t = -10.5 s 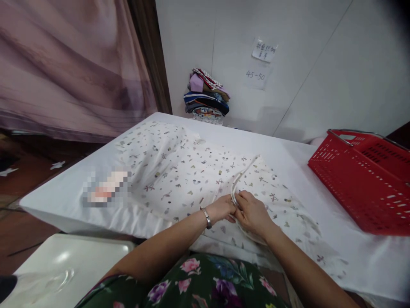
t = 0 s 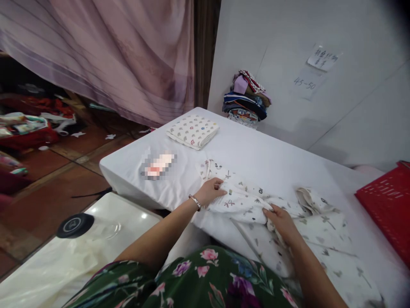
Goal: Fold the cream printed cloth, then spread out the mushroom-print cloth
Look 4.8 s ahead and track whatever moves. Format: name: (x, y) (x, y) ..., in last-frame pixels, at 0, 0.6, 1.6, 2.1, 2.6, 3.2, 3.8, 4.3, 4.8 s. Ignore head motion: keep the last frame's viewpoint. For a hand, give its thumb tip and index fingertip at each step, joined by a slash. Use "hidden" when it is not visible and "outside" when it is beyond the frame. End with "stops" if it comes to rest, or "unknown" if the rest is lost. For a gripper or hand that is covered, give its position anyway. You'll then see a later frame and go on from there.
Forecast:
cream printed cloth: (275, 222) (280, 222) (285, 223) (287, 227) (265, 197) (274, 217) (281, 218) (278, 218) (277, 217)
left hand: (226, 192)/(224, 185) (229, 181)/(227, 181) (228, 184)/(228, 181) (233, 183)/(226, 185) unknown

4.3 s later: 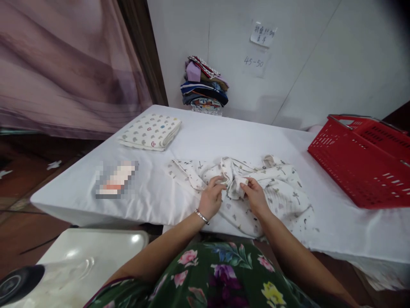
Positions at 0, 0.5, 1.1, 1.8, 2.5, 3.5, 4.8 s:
left hand: (218, 191)/(227, 189) (229, 193)/(230, 194) (231, 190)/(232, 193) (228, 192)/(232, 181) (229, 191)/(230, 177) (230, 194)/(228, 175) (233, 202)/(229, 178)
right hand: (241, 184)/(242, 181) (240, 186)/(242, 182) (238, 192)/(234, 192) (238, 193)/(236, 191) (235, 197)/(232, 190) (235, 195)/(234, 190) (235, 197)/(233, 194)

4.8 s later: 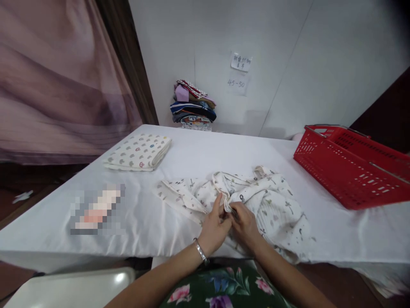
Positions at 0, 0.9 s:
left hand: (229, 219)/(223, 194) (245, 180)/(246, 180)
right hand: (230, 214)/(228, 210) (236, 229)/(233, 220)

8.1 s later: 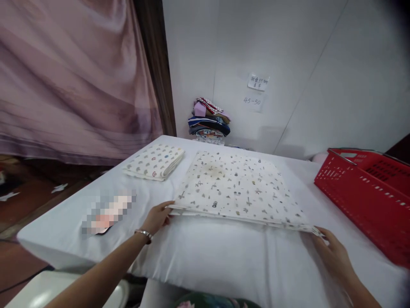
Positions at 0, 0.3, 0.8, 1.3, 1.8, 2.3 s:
cream printed cloth: (238, 188) (238, 198) stops
left hand: (173, 207)/(175, 202) (161, 220)/(167, 214) (169, 225)/(175, 216) (202, 221)/(206, 220) (210, 217)/(213, 216) (211, 219)/(211, 219)
right hand: (315, 235)/(313, 229) (320, 255)/(319, 244) (317, 260)/(310, 246) (273, 241)/(264, 230) (243, 233)/(240, 226) (246, 227)/(242, 223)

